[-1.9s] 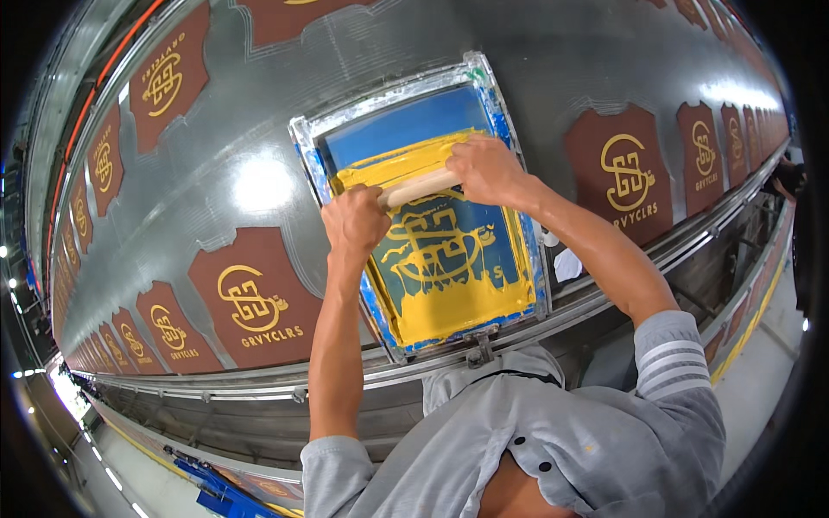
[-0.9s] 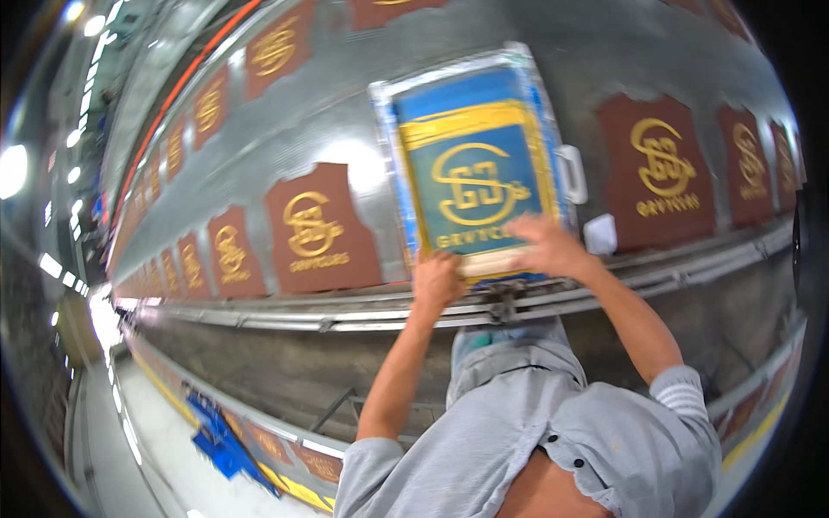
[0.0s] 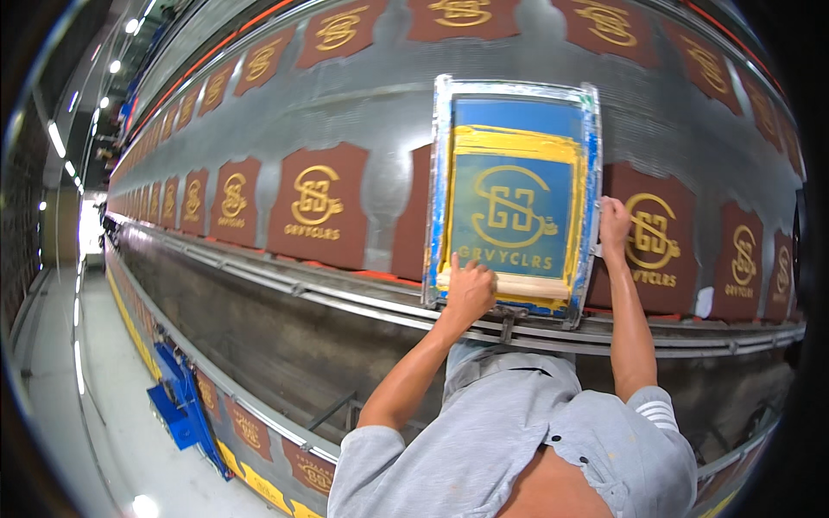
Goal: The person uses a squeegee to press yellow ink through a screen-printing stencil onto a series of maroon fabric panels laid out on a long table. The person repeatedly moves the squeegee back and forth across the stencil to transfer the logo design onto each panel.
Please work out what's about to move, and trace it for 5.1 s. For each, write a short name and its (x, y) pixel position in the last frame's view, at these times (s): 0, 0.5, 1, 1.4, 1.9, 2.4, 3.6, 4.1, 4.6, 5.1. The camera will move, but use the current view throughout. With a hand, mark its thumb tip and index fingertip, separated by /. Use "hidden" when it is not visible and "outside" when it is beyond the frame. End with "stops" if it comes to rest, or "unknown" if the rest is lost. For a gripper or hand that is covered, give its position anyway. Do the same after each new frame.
wooden squeegee with green blade: (508, 284) (487, 279) (490, 226) (489, 170) (481, 232) (470, 285) (340, 262) (324, 256) (323, 257) (333, 161)
metal-framed blue printing screen: (513, 199) (494, 199) (485, 194) (485, 194) (485, 194) (485, 194) (353, 182) (337, 188) stops
left hand: (487, 290)/(491, 282) (465, 282)/(466, 281) (461, 227)/(466, 224) (450, 168)/(456, 163) (439, 235)/(451, 224) (430, 290)/(442, 277) (315, 261)/(320, 255) (302, 252)/(309, 247) (300, 258)/(308, 250) (308, 166)/(312, 164)
right hand: (606, 198)/(602, 201) (583, 193)/(582, 193) (516, 233)/(519, 222) (530, 170)/(527, 167) (521, 239)/(521, 237) (502, 302)/(505, 291) (419, 179)/(423, 177) (394, 178)/(400, 177) (357, 181)/(368, 177) (364, 162)/(363, 159)

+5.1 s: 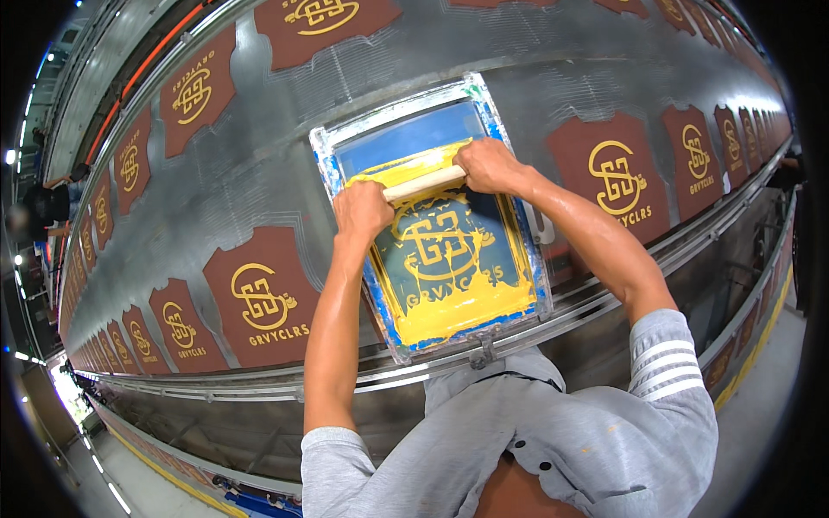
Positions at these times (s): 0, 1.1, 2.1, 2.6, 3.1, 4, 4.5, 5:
wooden squeegee with green blade: (422, 184) (465, 310) (352, 322) (309, 339) (307, 350) (260, 266) (293, 348) (304, 356)
metal-framed blue printing screen: (433, 220) (433, 220) (312, 248) (275, 266) stops
left hand: (382, 203)/(383, 198) (429, 329)/(433, 311) (335, 332)/(337, 327) (296, 345)/(300, 340) (292, 355)/(293, 350) (237, 280)/(241, 267) (273, 356)/(273, 341) (278, 366)/(276, 353)
right hand: (475, 171)/(466, 167) (509, 306)/(504, 300) (406, 198)/(408, 195) (353, 225)/(361, 220) (311, 258)/(320, 246) (295, 259)/(290, 255) (325, 347)/(319, 341) (314, 319)/(320, 292)

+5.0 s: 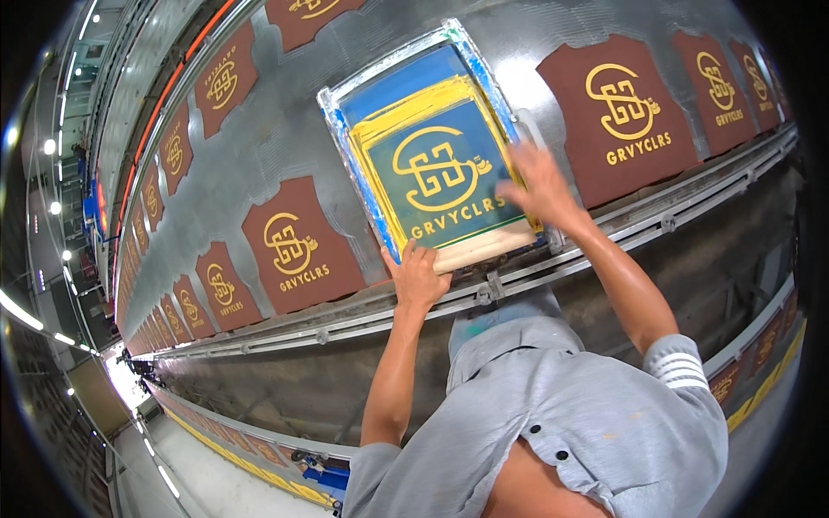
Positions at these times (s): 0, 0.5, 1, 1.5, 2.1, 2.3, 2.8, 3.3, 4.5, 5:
wooden squeegee with green blade: (471, 251) (437, 262) (328, 298) (327, 299) (313, 315) (311, 315) (311, 319) (313, 314) (322, 283) (294, 233)
metal-framed blue printing screen: (434, 155) (399, 165) (303, 223) (305, 223) (297, 227) stops
left hand: (437, 270)/(436, 253) (417, 276)/(417, 265) (309, 309)/(311, 300) (307, 309)/(309, 298) (296, 316)/(298, 306) (299, 316)/(298, 307) (298, 319)/(297, 308) (295, 316)/(298, 306) (304, 294)/(310, 285) (283, 246)/(285, 238)
right hand: (506, 184)/(513, 152) (479, 110)/(480, 101) (340, 196)/(346, 192) (339, 198)/(345, 196) (325, 216)/(329, 209) (322, 220)/(326, 214) (321, 222)/(325, 215) (324, 217)/(327, 212) (349, 183)/(356, 178) (314, 230)/(318, 224)

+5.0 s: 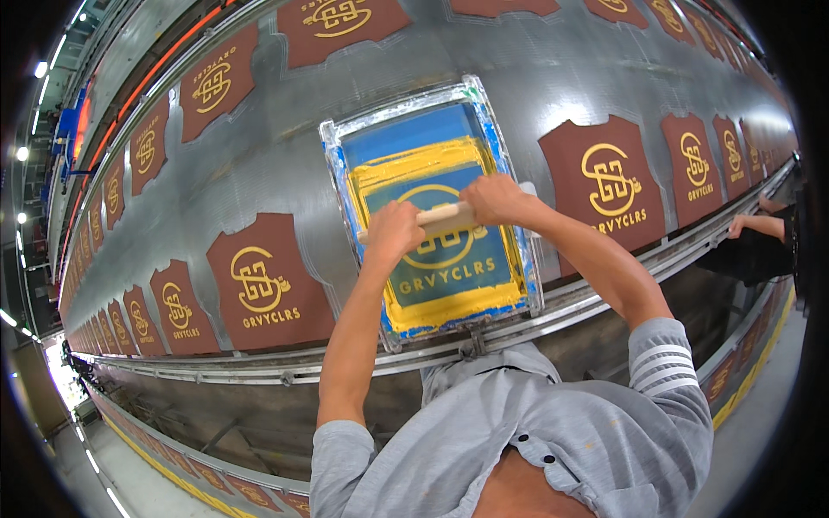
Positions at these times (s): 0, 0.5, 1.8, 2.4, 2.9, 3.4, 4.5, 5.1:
wooden squeegee with green blade: (438, 214) (424, 186) (456, 292) (314, 331) (297, 336) (275, 305) (277, 319) (296, 340)
metal-framed blue printing screen: (431, 215) (431, 215) (428, 210) (286, 248) (278, 260) (270, 264) stops
left hand: (415, 230)/(413, 220) (383, 205)/(389, 195) (435, 305)/(439, 292) (298, 341)/(299, 330) (276, 341)/(281, 332) (263, 313)/(266, 309) (257, 327)/(261, 313) (273, 351)/(272, 337)
right hand: (476, 214)/(476, 208) (470, 177)/(465, 173) (522, 173)/(526, 168) (353, 221)/(356, 220) (330, 230)/(339, 229) (292, 307)/(296, 295) (305, 317)/(301, 311) (322, 254)/(338, 231)

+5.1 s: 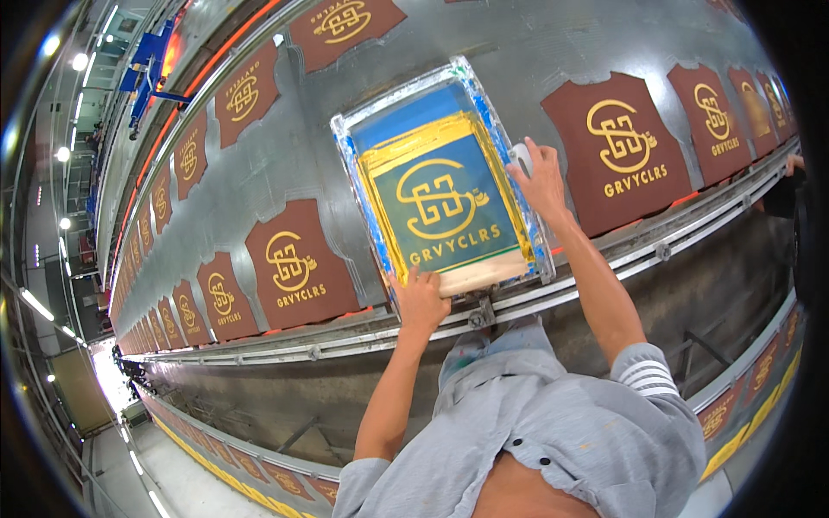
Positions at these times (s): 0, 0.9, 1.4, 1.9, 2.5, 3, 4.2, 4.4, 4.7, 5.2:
wooden squeegee with green blade: (469, 277) (328, 315) (330, 318) (301, 248) (292, 247) (319, 318) (271, 314) (268, 317) (258, 319) (245, 323)
metal-framed blue printing screen: (438, 190) (312, 239) (314, 240) (322, 247) (322, 247) (322, 247) (261, 257) (256, 263) (250, 263) (225, 283)
left hand: (437, 296)/(437, 278) (309, 324)/(313, 312) (313, 331)/(313, 316) (286, 260)/(287, 255) (274, 261)/(277, 250) (304, 328)/(305, 315) (267, 319)/(265, 314) (264, 323)/(263, 320) (252, 323)/(254, 321) (238, 329)/(240, 324)
right hand: (515, 163)/(527, 143) (348, 217)/(357, 215) (349, 214)/(358, 213) (322, 242)/(321, 236) (313, 242)/(312, 237) (343, 318)/(340, 314) (290, 226)/(297, 223) (284, 234)/(293, 233) (280, 238)/(286, 232) (225, 278)/(228, 269)

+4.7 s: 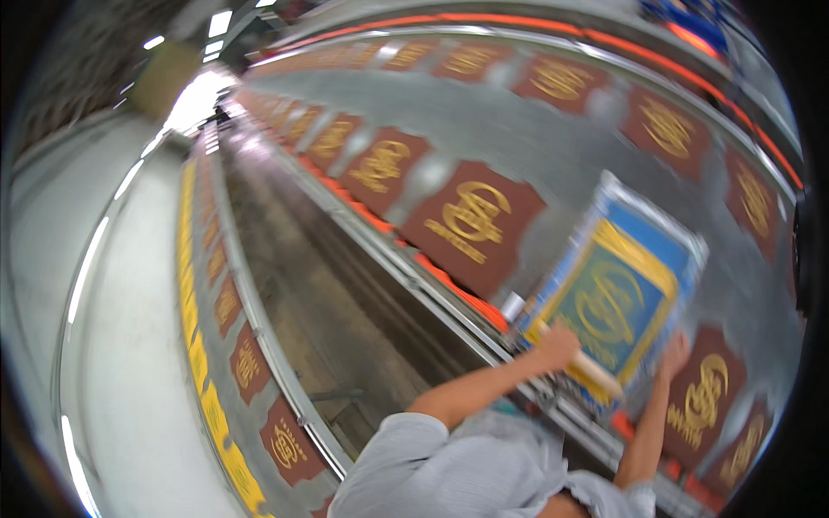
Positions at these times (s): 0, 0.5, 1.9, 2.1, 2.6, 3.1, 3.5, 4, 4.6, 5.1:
wooden squeegee with green blade: (579, 361) (574, 354) (567, 365) (562, 364) (573, 365) (496, 301) (466, 281) (455, 275) (466, 268) (511, 197)
metal-framed blue printing screen: (611, 293) (611, 296) (611, 296) (611, 296) (612, 299) (534, 240) (502, 225) (494, 222) stops
left hand: (563, 353)/(563, 351) (555, 346)/(561, 343) (537, 351)/(552, 343) (534, 353)/(548, 345) (557, 363)/(563, 355) (478, 299)/(482, 296) (453, 275)/(455, 275) (442, 270)/(444, 270) (448, 259)/(453, 259) (489, 186)/(490, 186)
right hand: (676, 332)/(674, 329) (660, 322)/(662, 313) (589, 389)/(592, 383) (584, 393)/(589, 386) (676, 337)/(680, 335) (613, 276)/(612, 280) (582, 260)/(580, 262) (573, 249)/(578, 253) (568, 249)/(571, 253) (534, 210)/(534, 208)

